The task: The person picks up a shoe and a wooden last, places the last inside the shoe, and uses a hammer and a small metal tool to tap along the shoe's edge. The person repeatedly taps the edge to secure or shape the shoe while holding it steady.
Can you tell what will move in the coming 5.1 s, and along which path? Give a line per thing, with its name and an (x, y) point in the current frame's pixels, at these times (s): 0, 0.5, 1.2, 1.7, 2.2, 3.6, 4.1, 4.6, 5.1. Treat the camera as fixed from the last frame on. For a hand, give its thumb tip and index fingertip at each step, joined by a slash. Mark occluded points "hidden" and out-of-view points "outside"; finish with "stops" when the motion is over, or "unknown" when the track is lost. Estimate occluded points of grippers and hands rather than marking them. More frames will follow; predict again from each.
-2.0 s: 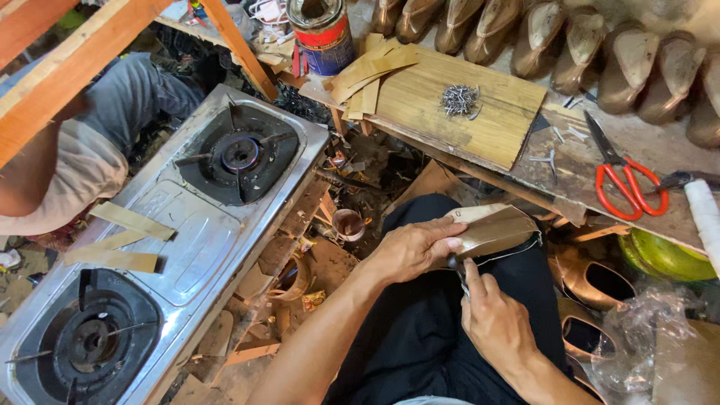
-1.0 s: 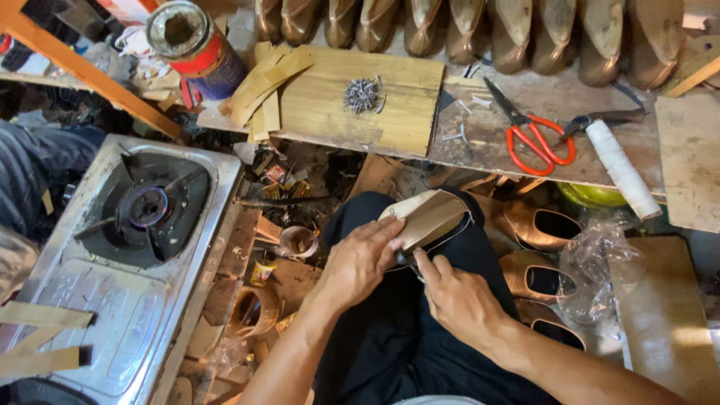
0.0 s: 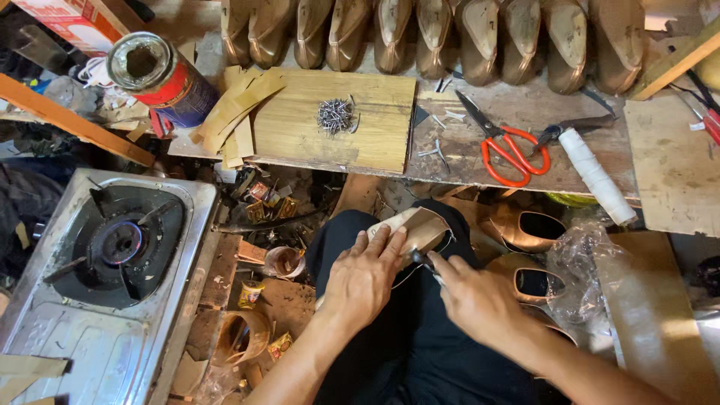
bronze shoe on a wooden last: (401, 239) (402, 243) (388, 252) (392, 249) (383, 253) (397, 241) (398, 240) (399, 242) (366, 241)
metal hammer tool with white-wrapped handle: (431, 270) (451, 270) (446, 260) (449, 265) (433, 261) (416, 299) (387, 282) (417, 298) (395, 321)
left hand: (393, 266)/(397, 231) (401, 264)/(404, 228) (414, 245)/(409, 216) (398, 253)/(403, 213) (369, 265)/(371, 240) (373, 283)/(372, 226) (366, 289)/(373, 227) (367, 289)/(374, 231) (436, 235)/(442, 202)
right hand: (446, 284)/(437, 249) (450, 281)/(444, 267) (457, 281)/(453, 242) (440, 277)/(447, 272) (433, 275)/(445, 274) (403, 296)/(409, 285) (396, 300)/(400, 289) (401, 297)/(409, 288) (404, 331)/(408, 317)

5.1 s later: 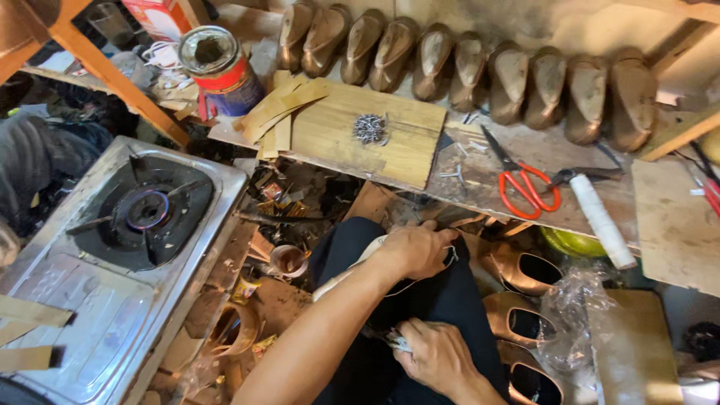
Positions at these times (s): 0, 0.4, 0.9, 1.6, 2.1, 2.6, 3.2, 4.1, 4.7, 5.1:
bronze shoe on a wooden last: (377, 256) (434, 245) (418, 258) (423, 263) (428, 259) (428, 262) (425, 258) (425, 263) (424, 270) (429, 266)
metal hammer tool with white-wrapped handle: (394, 339) (397, 339) (419, 312) (423, 314) (420, 309) (452, 300) (447, 294) (453, 298) (454, 301) (474, 287)
left hand: (445, 261)/(454, 231) (404, 250)/(397, 211) (381, 293)/(390, 254) (383, 300)/(398, 265) (406, 283)/(413, 249) (403, 292)/(419, 255) (415, 277)/(424, 244) (429, 278)/(429, 241) (419, 281)/(428, 233) (424, 277)/(431, 229)
right hand: (401, 350)/(406, 336) (404, 352)/(408, 336) (421, 325)/(416, 305) (425, 335)/(423, 299) (427, 332)/(429, 299) (455, 323)/(450, 288) (455, 311)/(451, 281) (465, 316)/(461, 288) (449, 312)/(459, 313) (461, 293)/(466, 293)

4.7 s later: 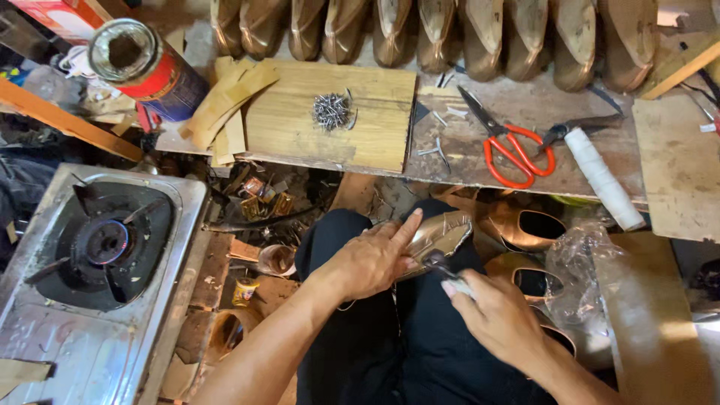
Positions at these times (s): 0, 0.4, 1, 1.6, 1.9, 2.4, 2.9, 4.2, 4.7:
bronze shoe on a wooden last: (414, 247) (418, 243) (392, 245) (402, 236) (398, 237) (393, 250) (414, 327) (435, 339) (429, 338)
metal hammer tool with white-wrapped handle: (450, 276) (470, 256) (444, 242) (436, 272) (449, 260) (487, 263) (455, 302) (471, 280) (463, 280)
left hand: (410, 261)/(413, 207) (414, 256)/(417, 202) (336, 268)/(338, 244) (340, 265)/(342, 241) (340, 262)/(342, 239) (365, 301)/(337, 239) (414, 302)/(377, 232) (459, 303)/(444, 237) (454, 301)/(435, 239)
right hand: (445, 289)/(457, 287) (456, 266)/(463, 264) (444, 260)/(449, 257) (430, 283)/(431, 271) (443, 268)/(443, 260) (482, 262)/(468, 263) (450, 314)/(445, 310) (523, 307)/(484, 261) (511, 304)/(464, 254)

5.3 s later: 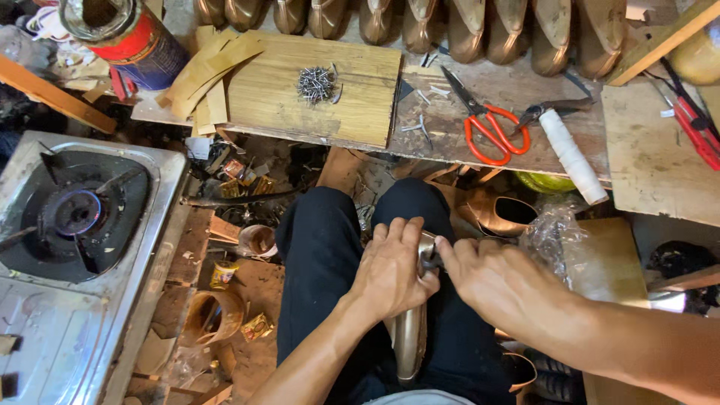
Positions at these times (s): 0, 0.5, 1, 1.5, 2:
metal hammer tool with white-wrapped handle: (434, 259) (432, 279) (433, 266) (435, 274) (441, 283)
left hand: (428, 276)/(416, 218) (415, 258)/(413, 221) (413, 269)/(407, 221) (413, 255)/(412, 231) (418, 261)/(415, 237)
right hand: (486, 276)/(449, 234) (432, 293)/(436, 259) (459, 298)/(442, 247) (450, 304)/(440, 253) (440, 304)/(438, 260)

